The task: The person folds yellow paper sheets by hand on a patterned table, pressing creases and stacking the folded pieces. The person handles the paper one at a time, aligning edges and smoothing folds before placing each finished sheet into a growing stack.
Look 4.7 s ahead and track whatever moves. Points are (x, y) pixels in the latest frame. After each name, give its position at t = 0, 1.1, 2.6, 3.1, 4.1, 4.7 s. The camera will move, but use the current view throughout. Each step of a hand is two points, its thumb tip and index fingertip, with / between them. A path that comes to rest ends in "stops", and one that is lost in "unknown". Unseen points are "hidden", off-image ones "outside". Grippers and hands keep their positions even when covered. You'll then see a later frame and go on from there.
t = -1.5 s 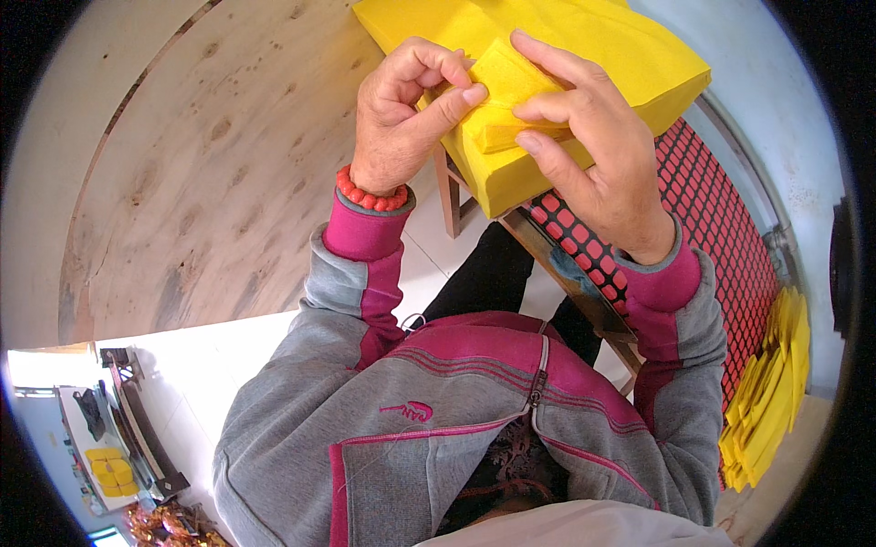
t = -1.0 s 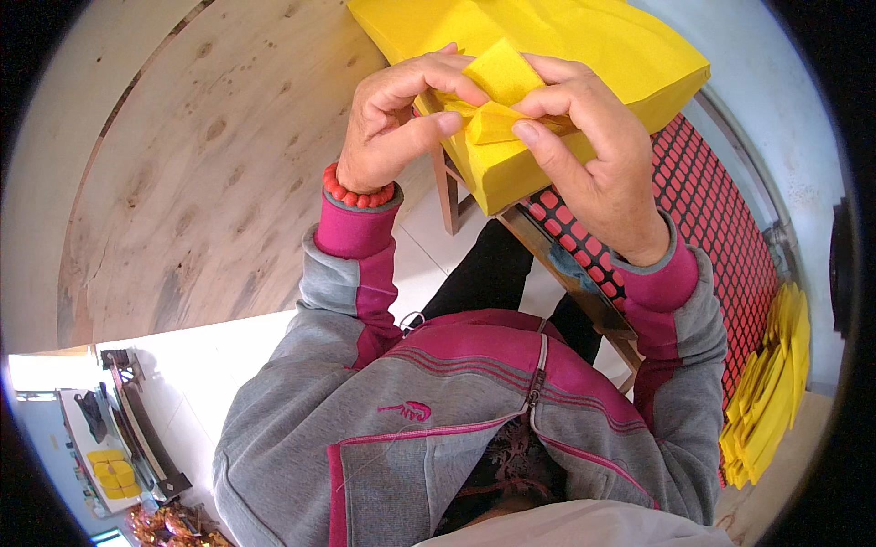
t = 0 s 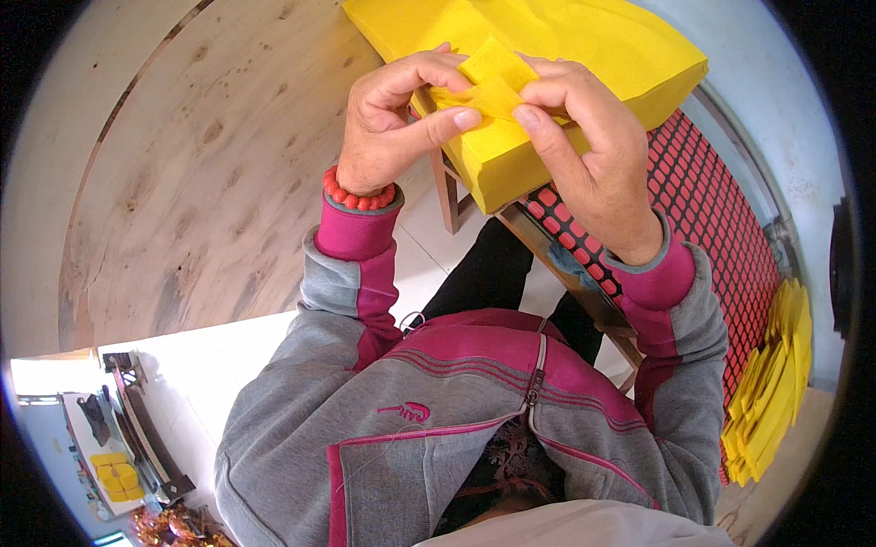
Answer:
bunch of yellow paper sheets: (495, 66) (454, 98) (503, 65) stops
left hand: (470, 117)/(463, 98) (418, 49)/(400, 47) (437, 95)/(484, 97) (443, 107)/(469, 99) (461, 82)/(436, 76) (447, 96)/(485, 90)
right hand: (520, 114)/(531, 105) (529, 320)/(529, 311) (534, 143)/(530, 107) (537, 118)/(544, 106) (536, 130)/(556, 106) (527, 124)/(530, 105)

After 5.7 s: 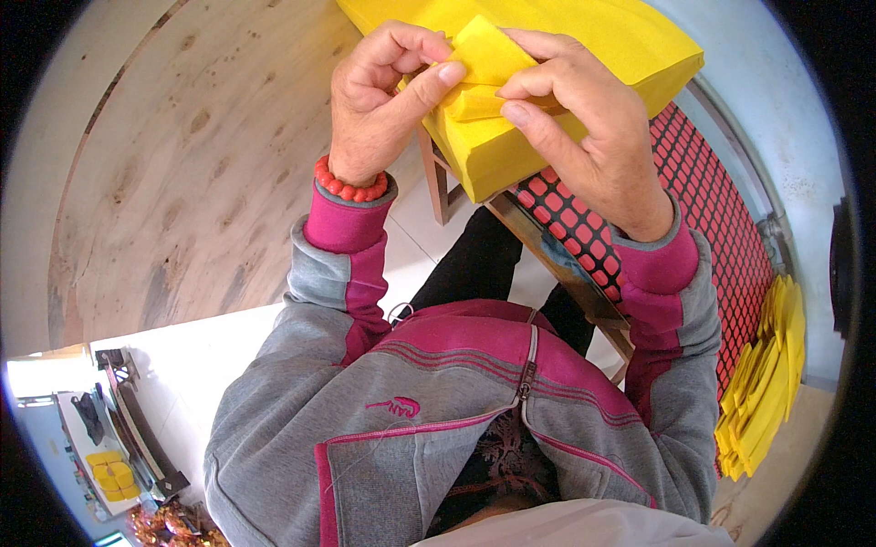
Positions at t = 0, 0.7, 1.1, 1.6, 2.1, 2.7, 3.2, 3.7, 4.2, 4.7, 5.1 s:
bunch of yellow paper sheets: (493, 52) (499, 97) (450, 106) (479, 86) (522, 44) (508, 41) (493, 51) stops
left hand: (448, 75)/(443, 56) (416, 81)/(449, 69) (425, 76)/(463, 68) (417, 71)/(447, 54) (443, 85)/(483, 82) (439, 81)/(477, 85) (431, 85)/(464, 80) (447, 89)/(455, 79) (442, 65)/(434, 49) (445, 86)/(450, 76) (438, 69)/(438, 57)
right hand: (516, 107)/(516, 89) (546, 97)/(550, 74) (516, 328)/(514, 319) (575, 255)/(585, 239) (561, 269)/(571, 259) (552, 142)/(545, 104) (528, 105)/(532, 94) (525, 106)/(534, 91) (524, 104)/(526, 89) (526, 101)/(536, 86) (522, 105)/(521, 89)

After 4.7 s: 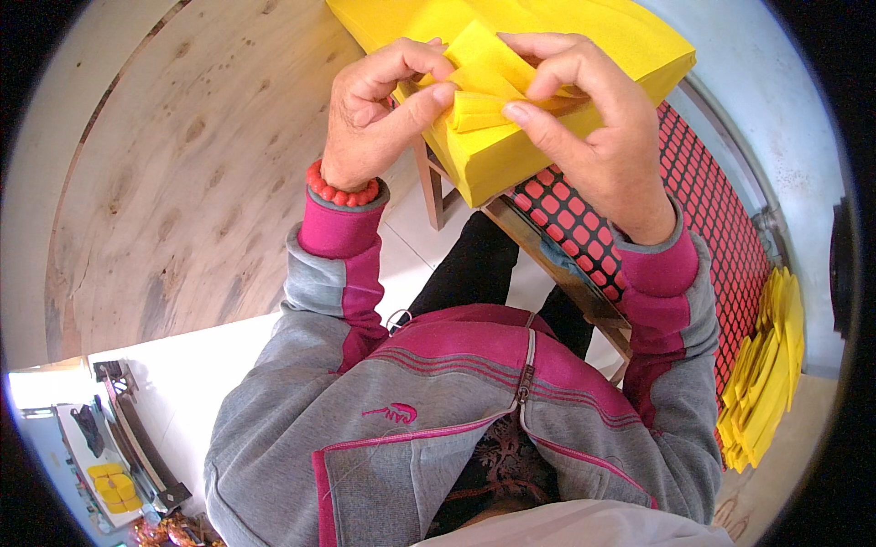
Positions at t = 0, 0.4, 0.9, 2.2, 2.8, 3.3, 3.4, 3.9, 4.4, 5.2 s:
left hand: (442, 91)/(447, 81) (435, 74)/(435, 62) (445, 98)/(446, 88) (438, 74)/(425, 62) (439, 102)/(446, 93) (451, 101)/(455, 92) (452, 101)/(453, 94) (457, 107)/(452, 93) (462, 97)/(454, 90) (479, 76)/(466, 69)
right hand: (523, 105)/(533, 89) (519, 109)/(518, 93) (519, 111)/(522, 91) (515, 109)/(517, 94) (511, 113)/(521, 95) (509, 113)/(521, 99) (506, 110)/(521, 99) (509, 100)/(522, 96) (529, 83)/(532, 68) (491, 268)/(491, 250)

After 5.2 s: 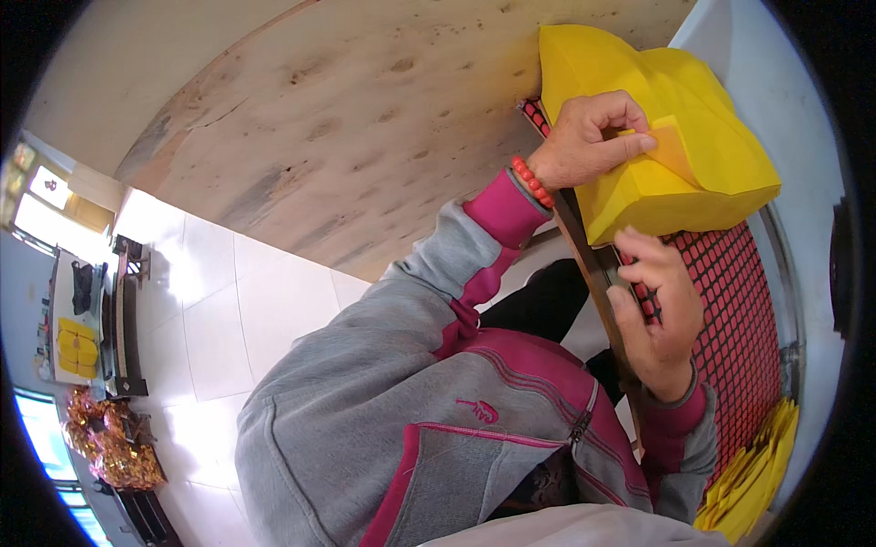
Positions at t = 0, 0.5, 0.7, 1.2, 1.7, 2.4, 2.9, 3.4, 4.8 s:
left hand: (647, 147)/(638, 137) (647, 143)/(638, 137) (652, 142)/(642, 136) (656, 141)/(645, 135) (642, 143)/(632, 136) (634, 140)/(624, 133) stops
right hand: (620, 283)/(630, 267) (568, 342)/(568, 333) (560, 347)/(558, 339) (553, 347)/(551, 341) (572, 334)/(569, 330) (615, 317)/(616, 308) (614, 326)/(637, 313) (615, 325)/(643, 315) (621, 320)/(644, 309)

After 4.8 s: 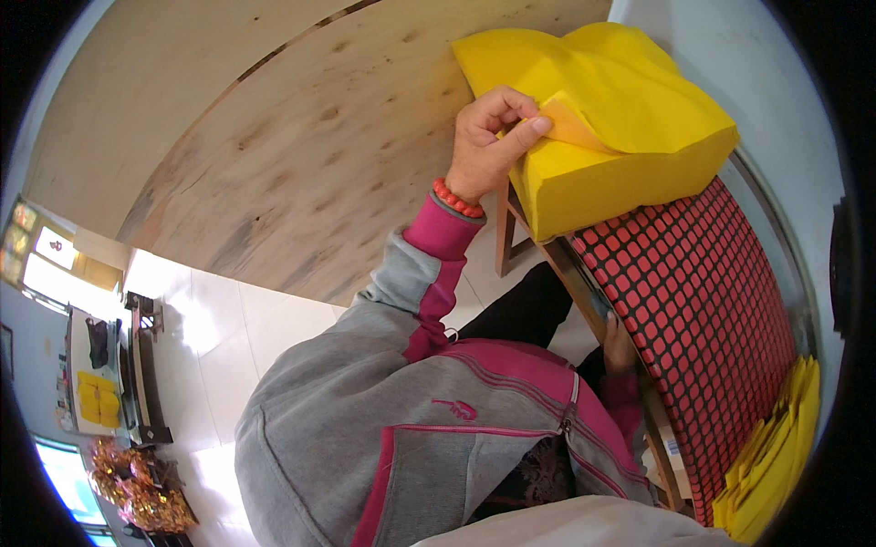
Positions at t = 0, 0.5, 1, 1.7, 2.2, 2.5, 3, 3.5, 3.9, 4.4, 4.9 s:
bunch of yellow paper sheets: (586, 101) (588, 99) (596, 101) (591, 99) (590, 101) (587, 105) (577, 113) (577, 117) (575, 114) (565, 121) (562, 120)
left hand: (542, 123)/(532, 118) (539, 120)/(530, 115) (535, 115)/(527, 111) (550, 116)/(543, 114) (538, 116)/(531, 113) (541, 124)/(530, 115) (553, 157)/(540, 95) (547, 146)/(547, 126) (533, 116)/(520, 102) (514, 134)/(543, 135) (512, 141)/(538, 137)
right hand: (608, 312)/(631, 296) (606, 322)/(616, 314) (578, 377)/(587, 374) (534, 335)/(539, 328) (516, 326)/(521, 317) (521, 319)/(525, 311) (528, 316)/(533, 307) (526, 315)/(528, 306) (564, 258)/(583, 247) (573, 168)/(572, 153) (580, 160)/(578, 151)

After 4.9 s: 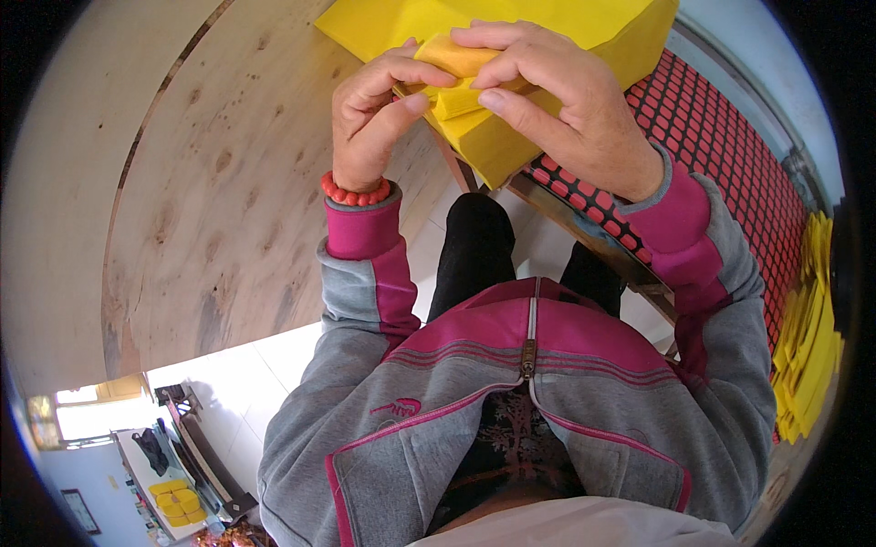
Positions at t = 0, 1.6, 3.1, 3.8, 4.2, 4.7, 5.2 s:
bunch of yellow paper sheets: (458, 52) (458, 49) (459, 48) (457, 49) (457, 49) (466, 46) (440, 75)
left hand: (412, 101)/(440, 82) (415, 108)/(438, 82) (408, 86)/(417, 74) (414, 72)/(409, 63) (412, 99)/(427, 80) (417, 72)/(409, 61) (380, 61)/(392, 49)
right hand: (498, 91)/(491, 80) (495, 90)/(493, 76) (490, 89)/(492, 76) (491, 88)/(491, 74) (491, 92)/(492, 77) (505, 62)/(503, 25) (558, 301)/(554, 292)

